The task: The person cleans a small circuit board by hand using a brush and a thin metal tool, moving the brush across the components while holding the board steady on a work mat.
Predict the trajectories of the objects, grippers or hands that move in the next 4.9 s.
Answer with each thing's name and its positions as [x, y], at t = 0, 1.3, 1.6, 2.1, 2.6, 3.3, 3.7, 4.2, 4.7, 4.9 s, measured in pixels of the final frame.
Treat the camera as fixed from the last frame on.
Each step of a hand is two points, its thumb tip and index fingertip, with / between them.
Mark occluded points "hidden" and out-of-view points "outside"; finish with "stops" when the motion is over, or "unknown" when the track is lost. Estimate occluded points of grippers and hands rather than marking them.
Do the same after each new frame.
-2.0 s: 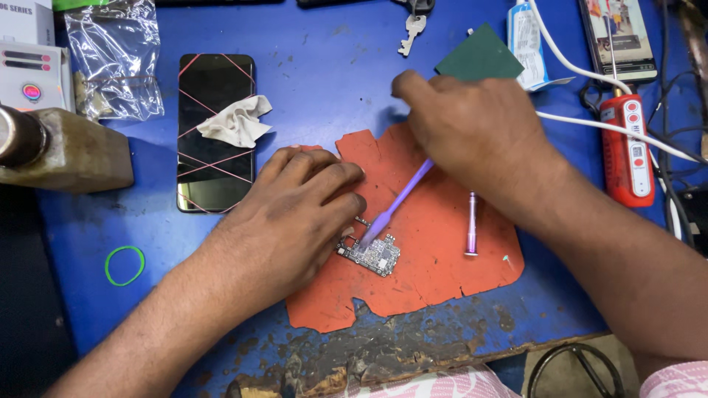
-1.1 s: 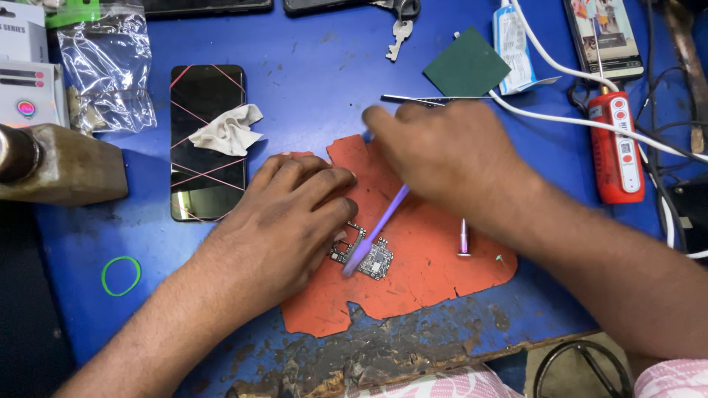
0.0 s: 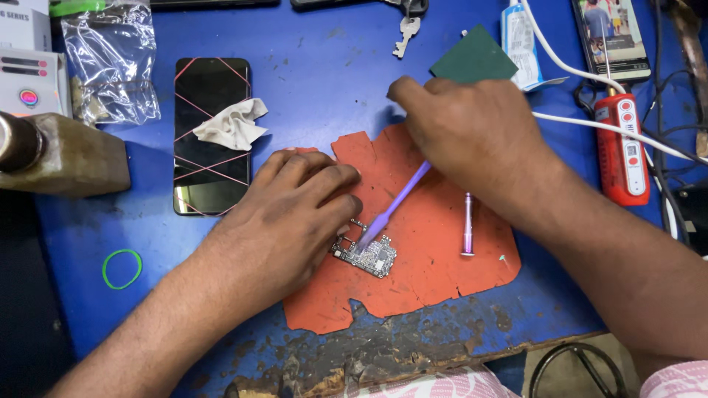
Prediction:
purple toothbrush: [404, 195] [401, 201] [406, 195] [394, 214] [402, 200] [395, 211] [395, 214] [395, 206] [395, 205] [379, 228]
right hand: [412, 111]/[411, 102] [410, 120]/[408, 105] [414, 113]/[411, 98] [397, 132]/[399, 122] [417, 121]/[413, 106] [402, 130]/[399, 116] [404, 134]/[382, 106] [411, 114]/[409, 98] [405, 115]/[409, 98] [388, 145]/[392, 133]

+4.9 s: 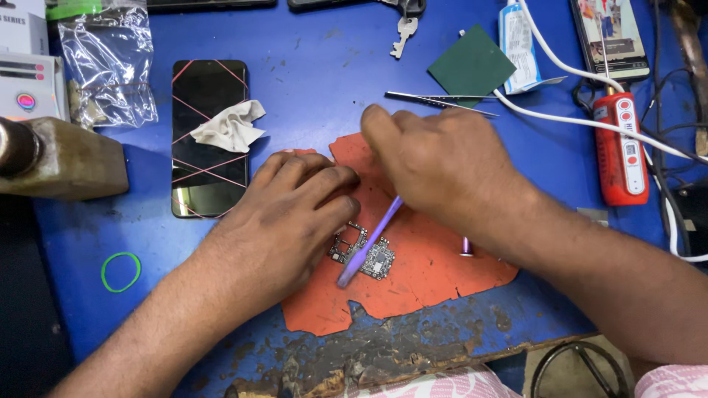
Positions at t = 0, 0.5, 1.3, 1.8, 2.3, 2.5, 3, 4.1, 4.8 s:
purple toothbrush: [379, 229] [401, 197] [387, 227] [412, 197] [393, 230] [413, 195] [403, 182] [276, 162] [298, 147]
small circuit board: [363, 253] [365, 254] [364, 254] [366, 252] [364, 254] [365, 253] [365, 256] [364, 255] [358, 189]
left hand: [327, 237]/[347, 213] [331, 234]/[347, 213] [330, 238]/[347, 213] [330, 235]/[345, 212] [331, 234]/[346, 211] [333, 234]/[345, 213] [331, 241]/[349, 210] [292, 175]/[280, 169] [292, 165]/[290, 144]
right hand: [389, 145]/[393, 133] [408, 110]/[416, 100] [398, 143]/[401, 134] [415, 116]/[422, 101] [394, 146]/[398, 137] [412, 110]/[424, 96] [405, 92]/[428, 81] [402, 197]/[402, 176] [373, 231]/[362, 175]

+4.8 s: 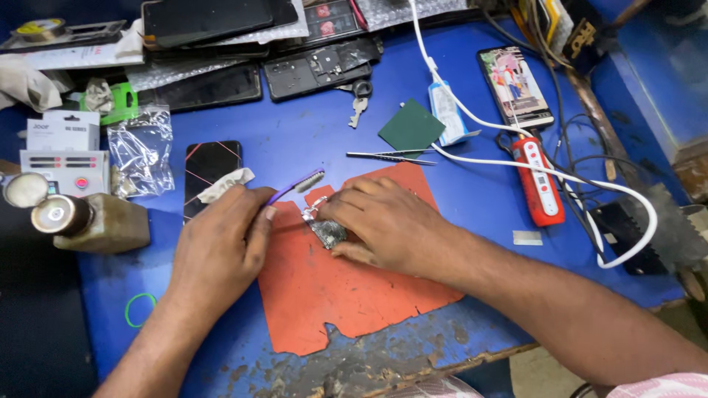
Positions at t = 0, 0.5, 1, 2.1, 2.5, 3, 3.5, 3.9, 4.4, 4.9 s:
purple toothbrush: [274, 198] [274, 220] [345, 192] [351, 224] [361, 215] [351, 226] [358, 210] [357, 208] [339, 235] [358, 210]
small circuit board: [326, 227] [318, 220] [326, 225] [333, 244] stops
left hand: [270, 211]/[268, 196] [283, 227]/[289, 215] [335, 257]/[303, 184] [322, 273]/[322, 184] [297, 265]/[322, 188] [298, 258]/[323, 191] [297, 256]/[324, 194] [296, 258]/[325, 196] stops
right hand: [339, 258]/[325, 215] [338, 241]/[329, 215] [366, 194]/[358, 183] [369, 212]/[377, 198] [376, 197]/[386, 187] [372, 214]/[376, 202] [373, 194]/[379, 186] [371, 194]/[380, 185] [357, 225]/[361, 214] [373, 196]/[375, 187]

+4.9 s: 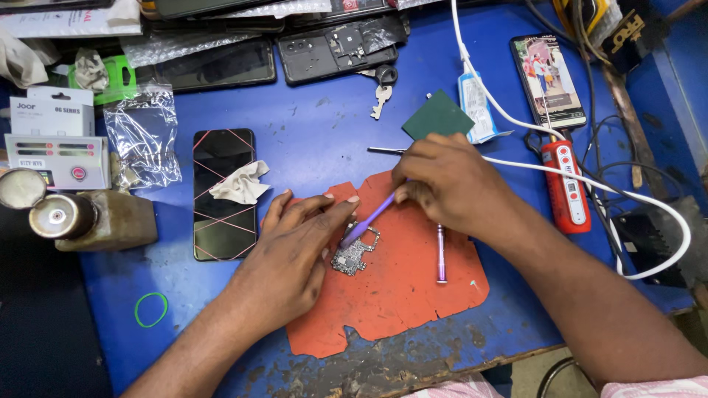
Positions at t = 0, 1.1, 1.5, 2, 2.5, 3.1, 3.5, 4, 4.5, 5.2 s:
purple toothbrush: [379, 210] [374, 220] [367, 236] [385, 213] [374, 226] [387, 208] [382, 214] [369, 234] [388, 208] [380, 211]
left hand: [316, 256]/[351, 200] [314, 255]/[350, 201] [313, 255]/[350, 207] [313, 256]/[352, 212] [313, 255]/[351, 211] [313, 255]/[351, 213] [313, 254]/[352, 214] [312, 258]/[351, 214] [319, 253]/[349, 201] [321, 250]/[350, 203]
right hand: [396, 195]/[400, 187] [405, 204]/[398, 199] [399, 224]/[391, 219] [403, 199]/[402, 188] [407, 210]/[397, 204] [409, 188]/[407, 183] [401, 200]/[400, 192] [395, 218]/[390, 211] [413, 184]/[405, 183] [403, 191]/[399, 187]

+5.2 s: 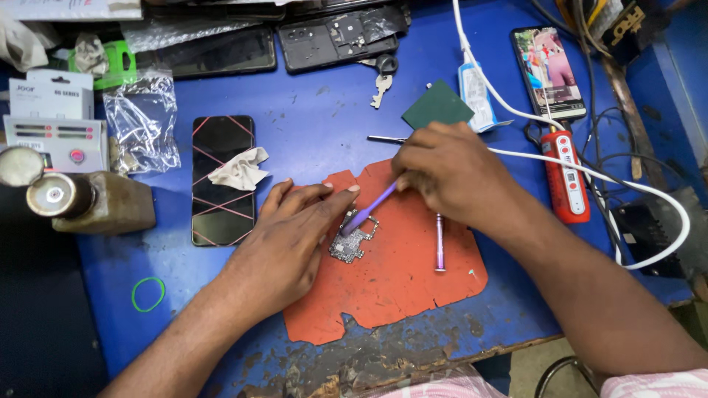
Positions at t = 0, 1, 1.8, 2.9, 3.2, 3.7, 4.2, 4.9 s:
purple toothbrush: [379, 199] [382, 201] [365, 231] [370, 228] [367, 230] [375, 209] [364, 225] [375, 209]
right hand: [403, 179]/[399, 175] [404, 181]/[402, 176] [392, 210]/[384, 203] [397, 208]/[391, 201] [396, 210]/[389, 207] [396, 192]/[393, 184] [393, 207]/[385, 199] [399, 188]/[393, 184]

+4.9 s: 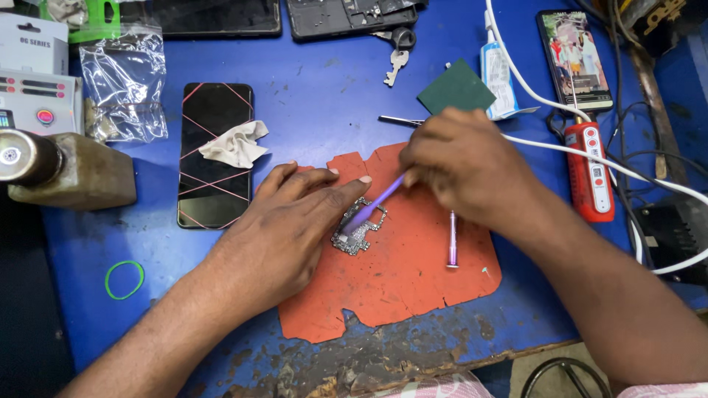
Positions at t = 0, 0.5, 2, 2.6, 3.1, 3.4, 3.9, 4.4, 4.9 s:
purple toothbrush: [384, 196] [364, 222] [395, 188] [391, 197] [371, 222] [370, 221] [390, 195] [369, 218] [388, 191]
right hand: [412, 174]/[406, 168] [404, 202]/[384, 197] [416, 166]/[415, 157] [412, 180]/[409, 170] [400, 204]/[392, 195] [404, 207]/[391, 195] [414, 175]/[409, 168] [408, 199]/[394, 191] [412, 173]/[411, 161]

